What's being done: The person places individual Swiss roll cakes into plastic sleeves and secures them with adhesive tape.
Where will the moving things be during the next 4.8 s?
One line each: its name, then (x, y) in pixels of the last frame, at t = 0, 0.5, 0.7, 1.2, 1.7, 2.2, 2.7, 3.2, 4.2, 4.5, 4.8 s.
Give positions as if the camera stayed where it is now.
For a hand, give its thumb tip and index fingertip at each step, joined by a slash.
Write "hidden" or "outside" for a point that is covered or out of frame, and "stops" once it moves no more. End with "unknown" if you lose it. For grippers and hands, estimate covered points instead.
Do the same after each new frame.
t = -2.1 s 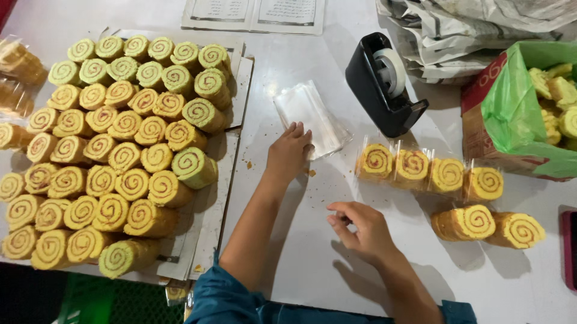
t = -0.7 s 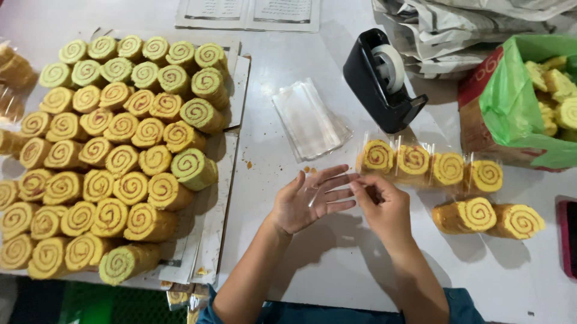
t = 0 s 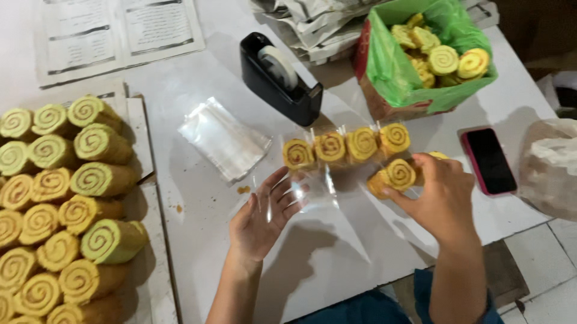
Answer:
yellow Swiss roll slice: (399, 175) (406, 174) (415, 171) (249, 182) (246, 182) (239, 182) (235, 189) (228, 201) (232, 190) (235, 195) (245, 196)
clear plastic sleeve: (299, 192) (326, 188) (302, 188) (243, 187) (245, 191) (244, 183) (243, 186) (243, 195) (241, 192) (242, 194) (250, 196)
left hand: (252, 196)/(287, 170) (278, 189)/(312, 164) (255, 190)/(288, 161) (218, 193)/(246, 160) (227, 189)/(248, 167) (254, 190)/(244, 170) (246, 186)/(241, 173) (235, 203)/(228, 178) (250, 199)/(238, 177) (245, 201)/(226, 171) (246, 202)/(239, 180)
right hand: (386, 194)/(414, 160) (389, 189)/(414, 153) (405, 184)/(427, 148) (238, 201)/(252, 160) (241, 197)/(255, 160) (244, 187)/(253, 169) (250, 179)/(253, 171) (266, 179)/(269, 183) (249, 189)/(255, 198) (255, 194)/(267, 182) (256, 191)/(261, 184)

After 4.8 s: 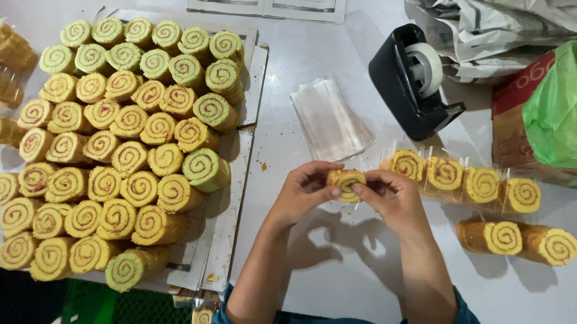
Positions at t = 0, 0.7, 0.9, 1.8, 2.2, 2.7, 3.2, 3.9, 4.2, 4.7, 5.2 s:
yellow Swiss roll slice: (347, 184) (356, 174) (352, 173) (349, 175) (346, 174) (352, 175) (347, 172) (345, 177) (340, 174) (345, 171) (344, 171)
clear plastic sleeve: (347, 186) (355, 173) (352, 173) (349, 174) (346, 175) (352, 176) (347, 173) (345, 178) (340, 174) (345, 175) (344, 170)
piece of clear tape: hidden hidden hidden hidden hidden (449, 100) (460, 114) (464, 116) (398, 147) (372, 131) hidden
left hand: (347, 191)/(342, 166) (332, 184)/(340, 155) (354, 189)/(345, 169) (345, 179)/(341, 172) (340, 175)/(336, 174) (345, 177)/(345, 174) (340, 172)/(339, 172) (341, 177)/(337, 172) (339, 176)/(333, 169) (345, 179)/(337, 170) (339, 175)/(339, 171)
right hand: (354, 184)/(360, 179) (358, 177)/(366, 180) (355, 180)/(364, 178) (355, 186)/(369, 173) (460, 140)/(463, 142) (454, 102)/(455, 112) (463, 113)/(468, 127) (466, 124)/(463, 118) (401, 165)/(398, 145) (352, 180)/(375, 131) (423, 242)/(431, 212)

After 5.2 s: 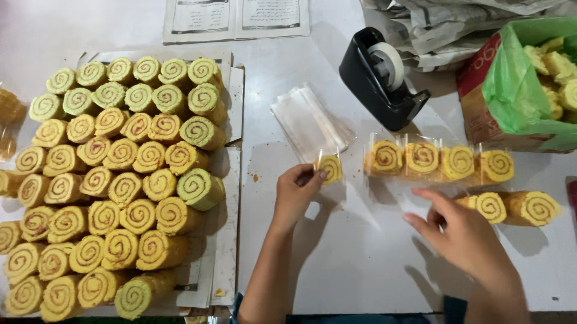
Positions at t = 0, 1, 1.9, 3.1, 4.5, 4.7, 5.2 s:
yellow Swiss roll slice: (328, 168) (347, 162) stops
stack of clear plastic sleeves: (310, 124) (309, 117) (288, 110) (282, 110) stops
clear plastic sleeve: (328, 167) (347, 160) stops
clear plastic sleeve: hidden hidden hidden hidden (269, 115) (309, 172) (328, 176)
left hand: (324, 172)/(324, 169) (328, 158)/(342, 132) (327, 134)/(333, 128) (278, 129)/(277, 127) (261, 100)/(268, 105) (310, 158)/(324, 164) (325, 180)/(340, 156)
right hand: (410, 221)/(413, 193) (451, 247)/(446, 224) (438, 242)/(423, 227) (343, 233)/(341, 206) (350, 199)/(344, 177) (356, 188)/(366, 139) (361, 169)/(364, 167)

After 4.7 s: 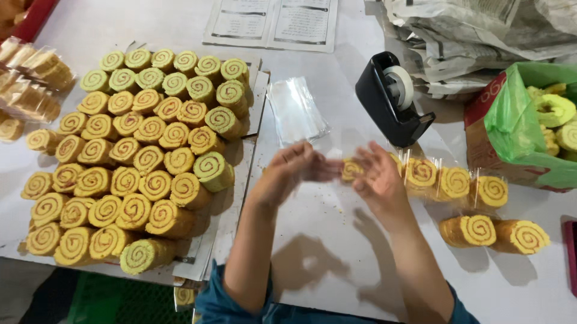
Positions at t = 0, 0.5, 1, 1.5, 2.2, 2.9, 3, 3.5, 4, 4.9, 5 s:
yellow Swiss roll slice: (479, 230) (479, 230) (484, 229) (486, 232) (500, 230) (363, 173) (360, 173) (363, 172) (359, 174) (342, 167) (343, 169)
clear plastic sleeve: (314, 162) (331, 173) (348, 180) (365, 187) (345, 193) (330, 178) (332, 185) (331, 187) (333, 183) (341, 168) (341, 170)
left hand: (316, 149)/(328, 157) (327, 175)/(344, 157) (343, 187)/(354, 169) (357, 189)/(373, 169) (350, 186)/(363, 165) (306, 159)/(355, 161) (329, 171)/(352, 163) (307, 162)/(351, 169) (291, 201)/(353, 168) (338, 169)/(340, 160) (339, 169)/(341, 162)
right hand: (354, 183)/(370, 145) (361, 171)/(365, 169) (466, 241)/(503, 220) (460, 239)/(513, 217) (484, 244)/(533, 215) (347, 185)/(381, 159) (343, 185)/(376, 158) (344, 184)/(378, 155) (343, 189)/(368, 157) (348, 178)/(360, 158) (344, 178)/(357, 158)

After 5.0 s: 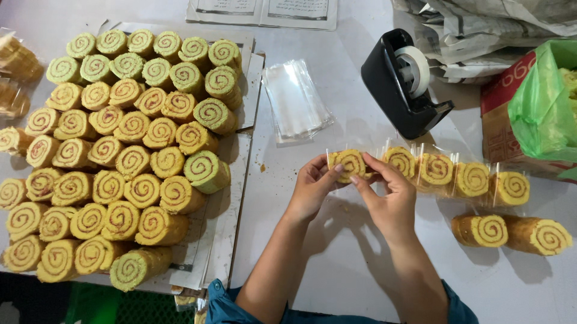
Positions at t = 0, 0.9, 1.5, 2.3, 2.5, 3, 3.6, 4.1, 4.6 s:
yellow Swiss roll slice: (347, 166) (347, 173) (343, 175) (342, 181) (345, 177) (345, 176) (353, 203) (346, 174) (343, 175)
clear plastic sleeve: (345, 167) (347, 174) (345, 176) (351, 182) (356, 184) (347, 179) (353, 203) (346, 176) (344, 180)
left hand: (343, 165)/(344, 156) (347, 169)/(352, 161) (348, 176)/(351, 167) (351, 182)/(352, 171) (359, 184)/(358, 172) (356, 189)/(359, 174) (342, 210)/(345, 162) (357, 176)/(349, 162) (356, 183)/(348, 170)
right hand: (349, 178)/(363, 155) (354, 173)/(366, 161) (353, 176)/(363, 165) (370, 184)/(373, 193) (353, 186)/(358, 198) (355, 183)/(349, 189) (360, 204)/(358, 187) (351, 186)/(364, 166) (351, 188)/(362, 177)

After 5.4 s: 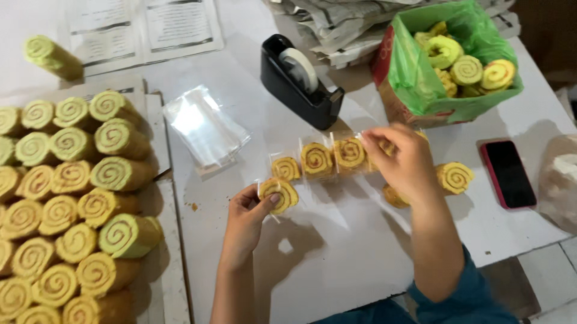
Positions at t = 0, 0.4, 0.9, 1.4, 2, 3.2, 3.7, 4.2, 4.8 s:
yellow Swiss roll slice: (279, 194) (270, 189) (269, 189) (267, 189) (261, 189) (264, 189) (283, 169) stops
clear plastic sleeve: (279, 195) (270, 190) (269, 190) (267, 189) (261, 189) (264, 189) (283, 170) stops
piece of clear tape: hidden (329, 89) (335, 95) (341, 102) (337, 105) hidden hidden hidden hidden
left hand: (286, 194)/(279, 192) (273, 190)/(269, 183) (272, 189)/(268, 186) (270, 189)/(268, 183) (262, 189)/(263, 185) (264, 197)/(252, 174) (279, 168)/(268, 159) (223, 154)/(226, 135) (194, 137)/(204, 130)
right hand: (362, 139)/(367, 134) (334, 93)/(335, 91) (342, 98)/(343, 97) (344, 104)/(345, 102) (346, 111)/(339, 106) (307, 178)/(307, 146) (397, 195)/(397, 176) (398, 214)/(408, 187) (387, 204)/(388, 188)

